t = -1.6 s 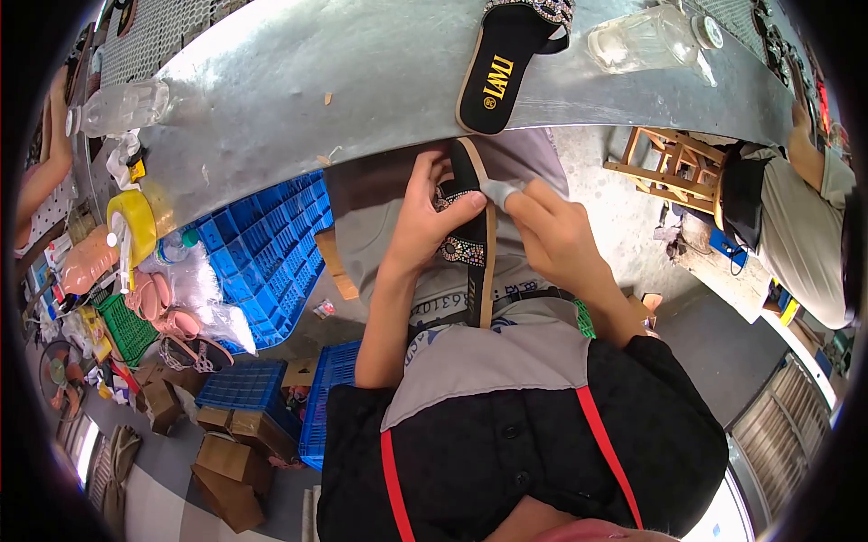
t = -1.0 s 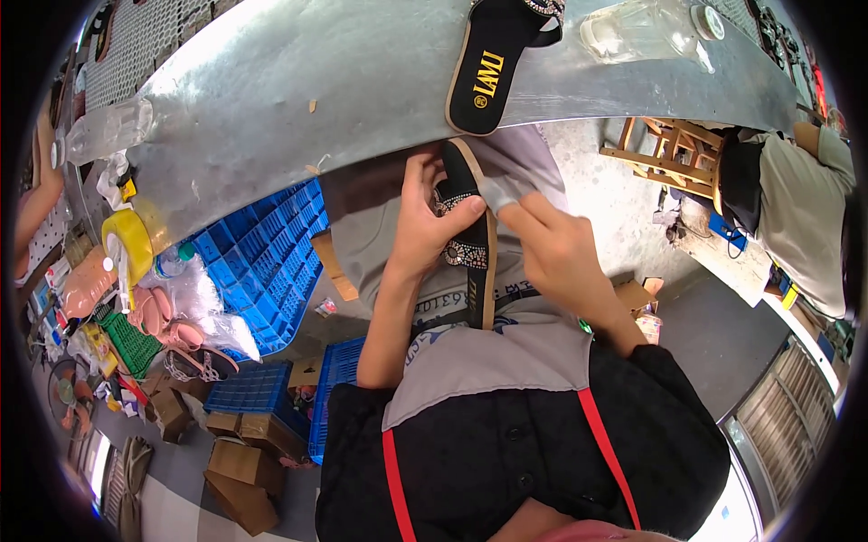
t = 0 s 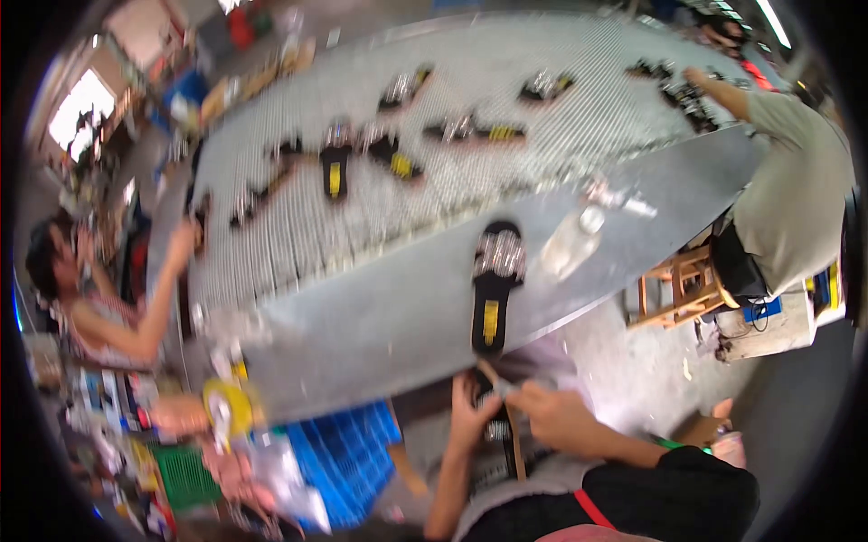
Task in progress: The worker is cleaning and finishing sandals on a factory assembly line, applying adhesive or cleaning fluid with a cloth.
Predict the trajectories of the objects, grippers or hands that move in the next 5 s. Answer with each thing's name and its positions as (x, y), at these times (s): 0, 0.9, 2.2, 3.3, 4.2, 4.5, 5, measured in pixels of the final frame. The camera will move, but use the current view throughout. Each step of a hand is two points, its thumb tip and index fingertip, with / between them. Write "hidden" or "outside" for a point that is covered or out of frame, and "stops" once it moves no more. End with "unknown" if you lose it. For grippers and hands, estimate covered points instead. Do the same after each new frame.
black rhinestone sandal: (499, 423) (492, 412) (464, 352) (376, 230) (301, 111) (301, 111) hidden
black rhinestone sandal: (391, 154) (391, 154) (391, 154) (391, 154) (331, 164) (353, 190) (435, 369)
small grey cloth: (506, 390) (507, 388) (518, 336) (522, 353) (538, 358) (538, 361) (508, 386)
left hand: (500, 397)/(468, 363) (481, 379)/(477, 357) (398, 303)/(413, 294) (298, 205)/(302, 197) (377, 187)/(336, 178) (356, 231)/(325, 226) (475, 424)/(418, 408)
right hand: (529, 411)/(510, 400) (522, 410)/(512, 400) (528, 349)/(510, 337) (520, 345)/(503, 337) (533, 348)/(517, 342) (531, 355)/(516, 350) (501, 381)/(488, 377)

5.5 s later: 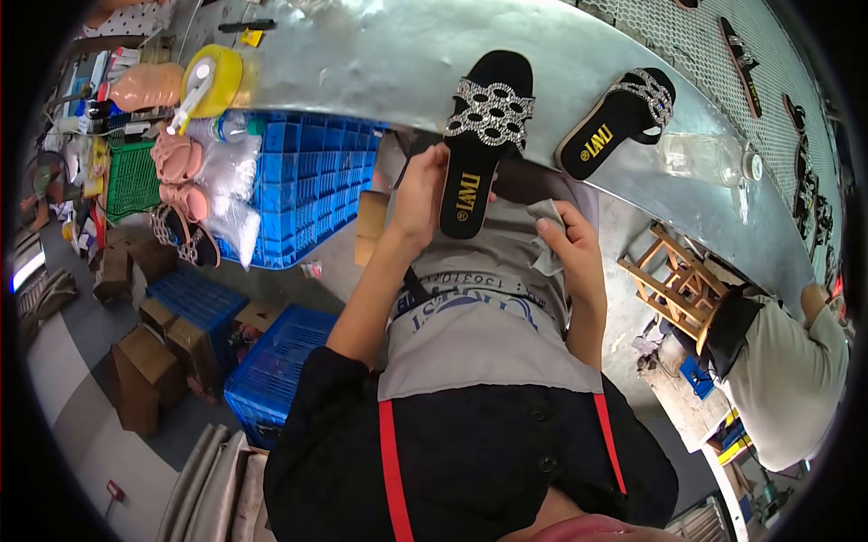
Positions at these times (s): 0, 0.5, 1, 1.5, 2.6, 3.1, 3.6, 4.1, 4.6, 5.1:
black rhinestone sandal: (484, 140) (471, 174) (467, 197) (474, 196) (450, 191) (480, 135) (457, 120) stops
small grey cloth: (545, 233) (547, 199) (496, 114) (538, 116) (539, 194) (568, 204) (545, 200) (535, 189) (534, 173) (534, 183)
left hand: (436, 148)/(480, 153) (430, 170)/(481, 200) (424, 195)/(473, 224) (426, 193)/(474, 217) (424, 185)/(428, 148) (457, 80)/(514, 78) (511, 188)/(533, 131) (508, 192)/(529, 137) stops
right hand: (539, 224)/(532, 213) (547, 209)/(542, 202) (516, 147)/(493, 120) (552, 153)/(531, 126) (544, 203)/(537, 190) (569, 204)/(568, 182) (538, 221)/(545, 196) (535, 222)/(534, 199) (538, 216)/(535, 189) (528, 226)/(526, 194)

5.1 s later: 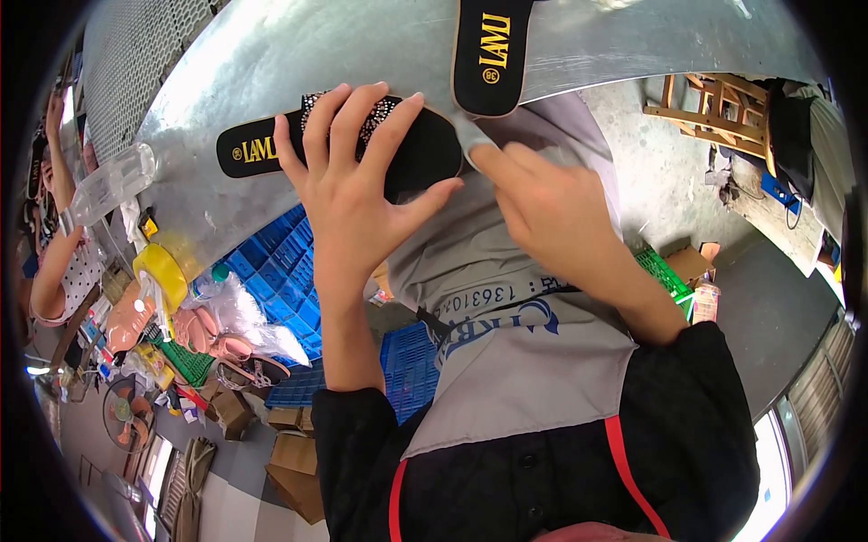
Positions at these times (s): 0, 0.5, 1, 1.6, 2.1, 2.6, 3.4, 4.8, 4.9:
black rhinestone sandal: (342, 141) (340, 141) (341, 138) (338, 125) (324, 94) (332, 112) (311, 162) stops
small grey cloth: (472, 138) (480, 175) (448, 114) (485, 202) (484, 214) (490, 211) (713, 510) (575, 170) (572, 161)
left hand: (447, 178)/(417, 104) (449, 180)/(417, 104) (448, 176)/(417, 102) (447, 166)/(416, 98) (445, 127)/(402, 69) (443, 98)/(399, 81) (260, 336)/(237, 308) (372, 157)/(312, 104) (377, 171)/(326, 117)
right hand: (501, 191)/(470, 159) (505, 215)/(481, 183) (476, 178)/(453, 133) (511, 227)/(492, 196) (508, 241)/(482, 212) (494, 232)/(475, 198) (703, 224)/(718, 163) (564, 185)/(557, 170) (563, 173)/(561, 163)

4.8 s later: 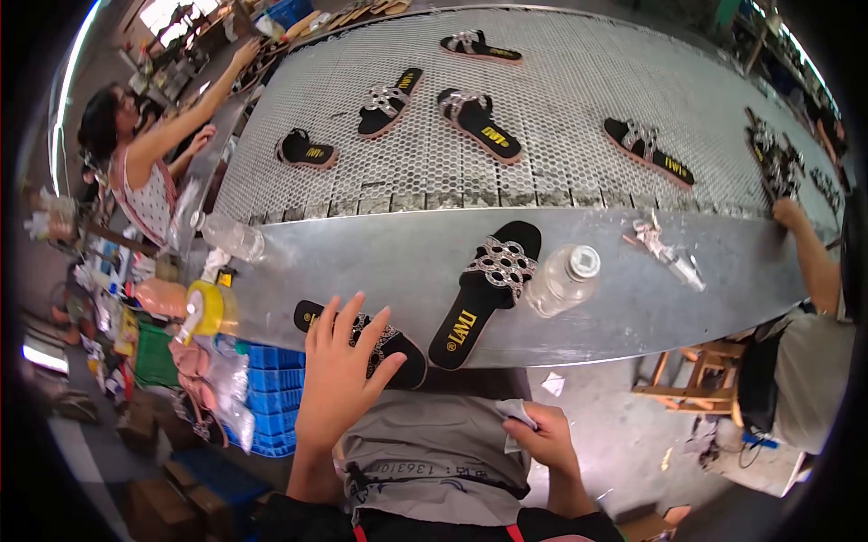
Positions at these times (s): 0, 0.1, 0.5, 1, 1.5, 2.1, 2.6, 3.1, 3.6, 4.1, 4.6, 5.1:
black rhinestone sandal: (361, 341) (360, 342) (385, 214) (533, 49) (533, 49) hidden hidden hidden hidden hidden hidden hidden
black rhinestone sandal: (479, 123) (479, 123) (479, 123) (450, 115) (420, 139) (417, 307) (400, 300) (410, 305) (403, 308) (393, 305) (382, 318) (367, 324)
small grey cloth: (515, 419) (518, 413) (577, 398) (565, 418) (536, 422) (610, 374) (634, 262) (648, 268) (674, 308) (730, 278) (674, 237) (429, 380)
clear plastic bottle with white cap: (563, 282) (563, 282) (563, 282) (563, 282) (563, 282) (563, 282) (563, 282) (585, 278) (665, 267) (671, 257) (607, 264) (570, 267)
left hand: (395, 360)/(383, 315) (393, 369)/(384, 324) (417, 236)/(440, 207) (487, 149)/(473, 133) (417, 182)/(421, 166) (376, 361)/(390, 352) (362, 344)/(376, 333) (371, 345)/(380, 338) (328, 329)/(337, 315) (325, 325)/(333, 308) (411, 347)/(420, 291) (383, 354)/(390, 325)
right hand: (503, 425)/(504, 416) (508, 419)/(510, 413) (564, 395)/(564, 391) (557, 408)/(555, 401) (527, 416)/(524, 405) (594, 371)/(619, 333) (638, 290)/(632, 263) (633, 281)/(631, 251) (703, 277)/(706, 266) (727, 258)/(732, 259) (657, 250)/(668, 224) (450, 408)/(429, 380)

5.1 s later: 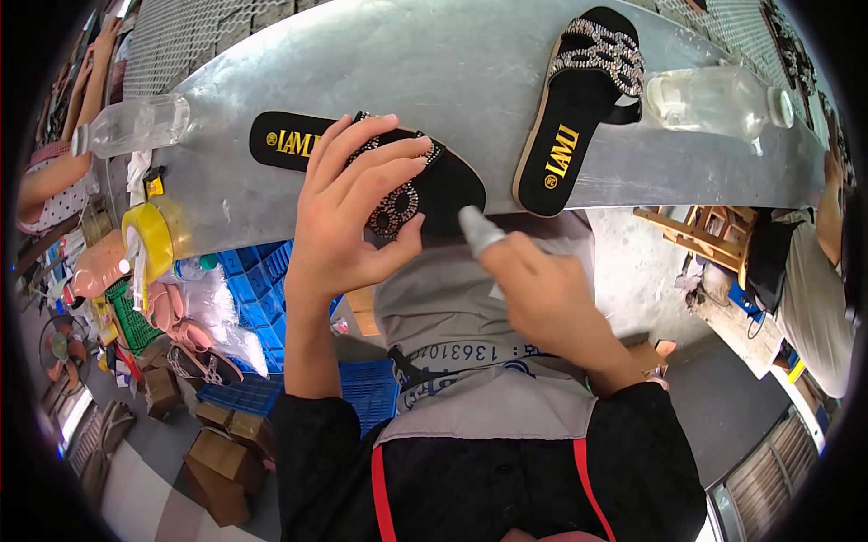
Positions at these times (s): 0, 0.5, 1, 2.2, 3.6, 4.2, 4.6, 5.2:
black rhinestone sandal: (369, 169) (364, 171) (363, 170) (368, 173) (358, 172) outside stops
small grey cloth: (480, 234) (489, 221) (494, 228) (459, 168) (493, 241) (504, 228) (602, 275) (769, 218)
left hand: (407, 211)/(418, 164) (410, 223)/(404, 196) (411, 217)/(404, 188) (410, 209)/(404, 186) (392, 214)/(367, 148) outside (492, 159)/(494, 111) (477, 149)/(497, 105)
right hand: (513, 269)/(485, 236) (517, 275)/(487, 227) (520, 281)/(492, 239) (476, 227)/(468, 185) (500, 248)/(489, 230) (506, 230)/(494, 215) (579, 304)/(594, 285) (777, 200)/(781, 199)

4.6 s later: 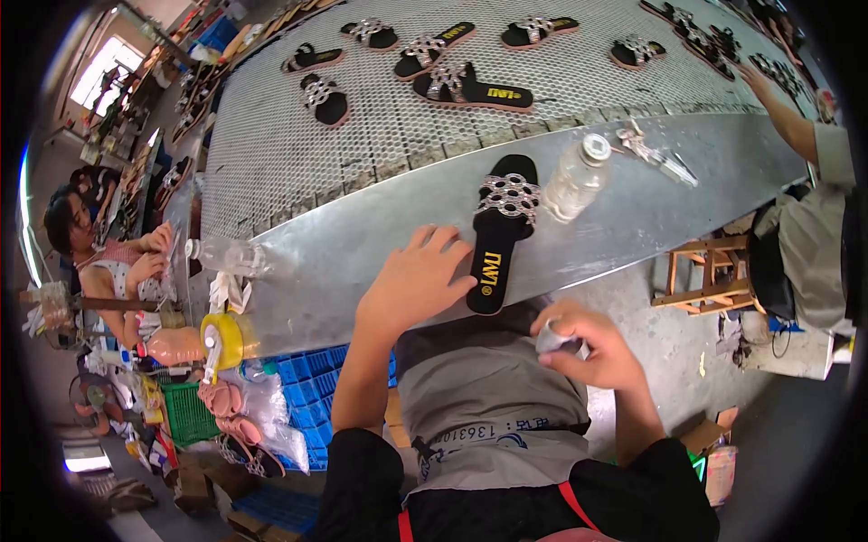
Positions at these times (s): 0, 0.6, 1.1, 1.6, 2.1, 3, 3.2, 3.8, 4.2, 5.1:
black rhinestone sandal: (502, 232) (502, 232) (502, 232) (502, 232) (502, 232) (526, 231) (528, 231) (525, 235) stops
small grey cloth: (556, 340) (659, 227) (631, 145) (706, 198) (714, 146) (523, 300) (515, 301) (518, 312) (524, 319) (560, 276)
clear plastic bottle with white cap: (576, 178) (576, 178) (595, 180) (687, 144) (662, 149) (613, 160) stops
left hand: (468, 282)/(465, 250) (458, 278)/(465, 246) (465, 276)/(469, 244) (476, 272)/(478, 242) (489, 289)/(479, 246) (533, 319)/(487, 260) (525, 310)/(481, 260) (513, 302)/(489, 261) (518, 305)/(493, 263) (508, 313)/(491, 268)
right hand: (545, 368)/(549, 348) (658, 210)/(663, 205) (599, 155)/(624, 134) (742, 162)/(732, 165) (714, 122)/(724, 119) (546, 314)/(527, 297) (533, 322)/(512, 304) (536, 328)/(514, 314) (545, 333)/(518, 320) (579, 305)/(552, 283)

